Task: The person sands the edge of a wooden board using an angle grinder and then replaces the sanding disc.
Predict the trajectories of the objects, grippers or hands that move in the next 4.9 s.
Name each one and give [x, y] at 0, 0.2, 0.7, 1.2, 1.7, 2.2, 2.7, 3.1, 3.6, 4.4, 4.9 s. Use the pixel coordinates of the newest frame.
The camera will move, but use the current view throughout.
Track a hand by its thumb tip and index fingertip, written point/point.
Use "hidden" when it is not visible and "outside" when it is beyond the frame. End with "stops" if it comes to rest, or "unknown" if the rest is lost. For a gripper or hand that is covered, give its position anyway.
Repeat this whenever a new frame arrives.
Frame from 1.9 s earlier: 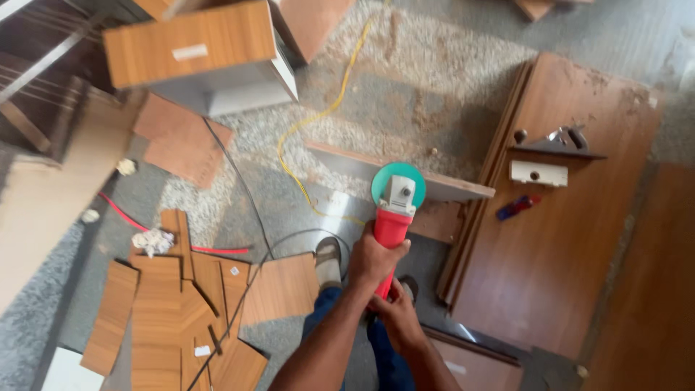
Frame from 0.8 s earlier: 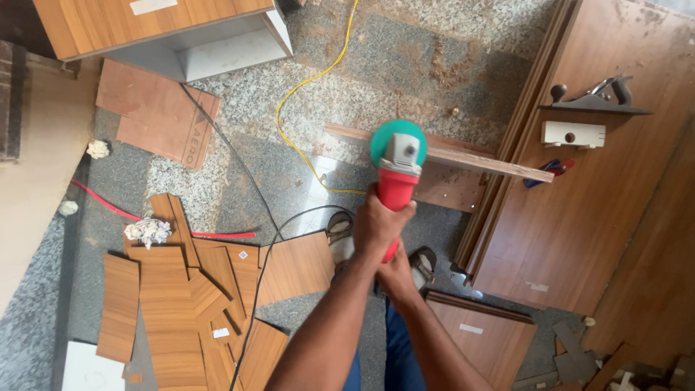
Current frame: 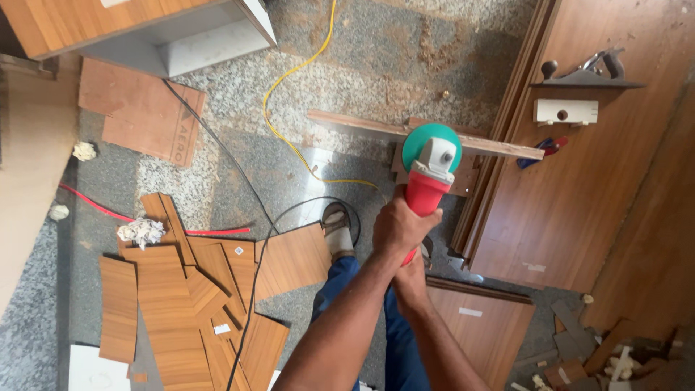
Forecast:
red angle grinder with green disc: [426, 187] [416, 183] [347, 172] [322, 174] [360, 180] [419, 194] [364, 179] [414, 191] [488, 198] [473, 202] [463, 201]
left hand: [439, 211]/[411, 189] [432, 205]/[404, 186] [368, 188]/[346, 184] [343, 184]/[324, 181] [384, 195]/[359, 189] [433, 214]/[409, 198] [390, 194]/[366, 190] [437, 206]/[406, 195] [503, 222]/[471, 201] [493, 224]/[459, 205] [487, 219]/[456, 205]
right hand: [381, 251]/[392, 234] [377, 249]/[389, 232] [326, 250]/[347, 226] [313, 254]/[336, 226] [341, 256]/[362, 234] [373, 258]/[389, 239] [347, 257]/[369, 234] [384, 261]/[402, 242] [442, 257]/[450, 241] [439, 266]/[449, 246] [435, 268]/[447, 250]

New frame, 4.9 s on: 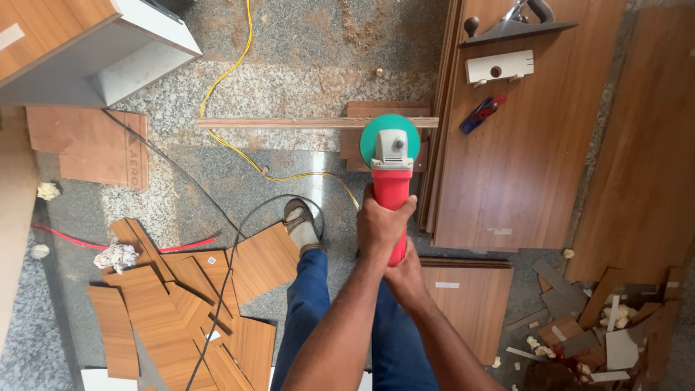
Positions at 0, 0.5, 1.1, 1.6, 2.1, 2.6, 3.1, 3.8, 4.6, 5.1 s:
red angle grinder with green disc: [391, 182] [414, 181] [401, 181] [407, 178] [339, 173] [331, 184] [362, 186] [285, 181] [295, 187] [249, 181]
left hand: [415, 198]/[386, 188] [435, 201]/[405, 185] [424, 196]/[395, 185] [426, 196]/[396, 181] [360, 187]/[333, 178] [352, 198]/[327, 189] [378, 204]/[350, 188] [304, 193]/[280, 188] [310, 200]/[288, 192] [269, 190]/[252, 189]
right hand: [370, 256]/[387, 234] [384, 251]/[396, 231] [378, 255]/[391, 231] [375, 248]/[389, 228] [317, 251]/[336, 225] [310, 266]/[333, 235] [333, 259]/[350, 234] [271, 262]/[293, 233] [273, 266]/[299, 239] [246, 262]/[272, 234]

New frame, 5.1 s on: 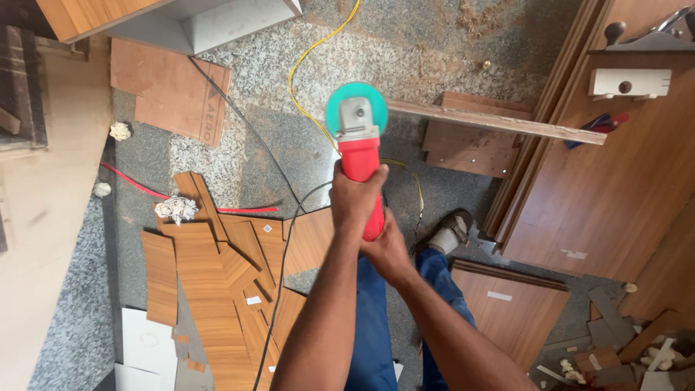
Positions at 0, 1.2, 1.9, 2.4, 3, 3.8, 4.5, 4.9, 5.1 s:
red angle grinder with green disc: [361, 154] [397, 167] [399, 167] [436, 174] [450, 173] [479, 180] [477, 181] [443, 175] [481, 179]
left hand: [385, 167]/[359, 163] [424, 182]/[394, 173] [427, 181]/[399, 174] [458, 193]/[429, 177] [472, 192]/[440, 176] [500, 201]/[466, 182] [498, 200]/[464, 182] [473, 189]/[440, 180] [501, 198]/[468, 183]
right hand: [345, 237]/[367, 212] [378, 248]/[400, 223] [380, 246]/[402, 221] [397, 247]/[417, 224] [413, 245]/[430, 221] [437, 251]/[452, 224] [436, 252]/[452, 228] [422, 253]/[439, 227] [441, 250]/[454, 227]

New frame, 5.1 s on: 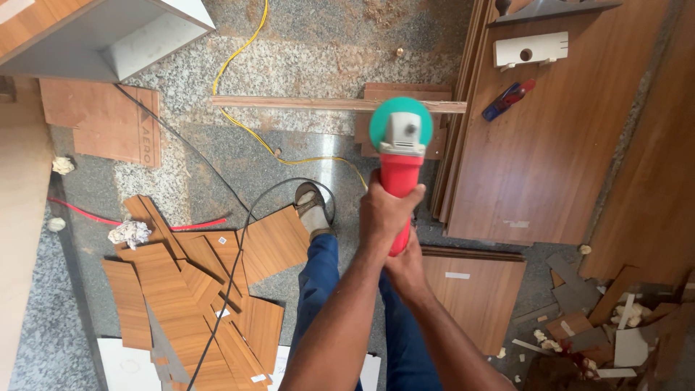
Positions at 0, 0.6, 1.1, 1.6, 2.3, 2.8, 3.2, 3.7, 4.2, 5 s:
red angle grinder with green disc: [401, 169] [404, 167] [408, 171] [403, 169] [424, 169] [407, 171] [421, 162] [433, 160] [397, 154] [409, 150]
left hand: [419, 186]/[391, 175] [426, 186]/[398, 174] [434, 187]/[404, 177] [430, 183]/[400, 175] [449, 188]/[418, 176] [433, 184]/[401, 174] [444, 180]/[414, 173] [454, 180]/[420, 167] [424, 170]/[393, 161] [430, 168]/[399, 153]
right hand: [368, 245]/[386, 220] [375, 246]/[392, 218] [386, 248]/[404, 224] [385, 248]/[404, 225] [395, 246]/[410, 223] [386, 250]/[405, 220] [391, 241]/[407, 214] [397, 236]/[413, 208] [377, 236]/[394, 207] [375, 227]/[393, 199]

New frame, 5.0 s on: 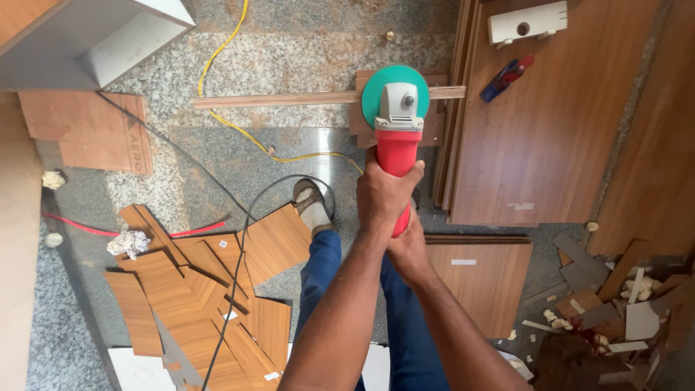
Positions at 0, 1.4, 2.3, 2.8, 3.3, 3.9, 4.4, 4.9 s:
red angle grinder with green disc: [397, 146] [411, 167] [296, 158] [261, 166] [326, 156] [425, 148] [395, 141] [418, 138]
left hand: [421, 163]/[388, 149] [431, 187]/[398, 169] [319, 169]/[292, 164] [283, 176]/[264, 176] [347, 170]/[320, 161] [444, 172]/[410, 151] [421, 160]/[386, 147] [440, 158]/[406, 142]
right hand: [368, 227]/[386, 196] [381, 243]/[392, 220] [286, 243]/[308, 209] [269, 252]/[289, 218] [313, 240]/[332, 210] [384, 225]/[399, 201] [369, 223]/[387, 198] [382, 215]/[398, 192]

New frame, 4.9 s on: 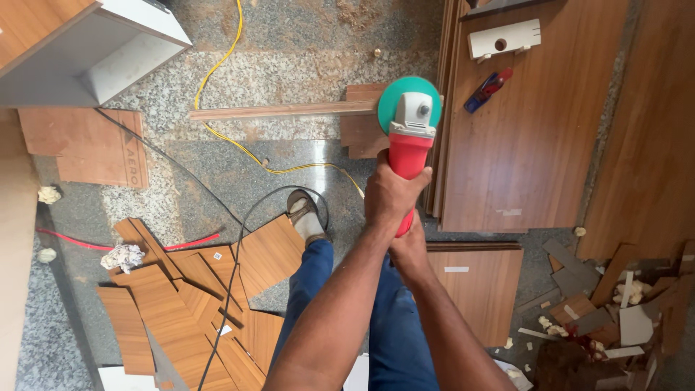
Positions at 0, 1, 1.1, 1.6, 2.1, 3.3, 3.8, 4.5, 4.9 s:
red angle grinder with green disc: [408, 150] [325, 149] [315, 152] [262, 169] [255, 161] [264, 164] [355, 187] [370, 170] [369, 168]
left hand: [430, 169]/[397, 154] [346, 163]/[318, 155] [337, 164]/[309, 159] [284, 175]/[261, 171] [273, 169]/[249, 163] [305, 197]/[261, 172] [377, 199]/[345, 187] [393, 182]/[361, 176] [392, 182]/[360, 175]
right hand: [375, 223]/[390, 202] [309, 231]/[329, 206] [301, 234]/[319, 206] [267, 252]/[281, 222] [276, 258]/[282, 232] [301, 310]/[290, 255] [336, 275]/[339, 258] [350, 254]/[355, 240] [349, 252]/[355, 242]

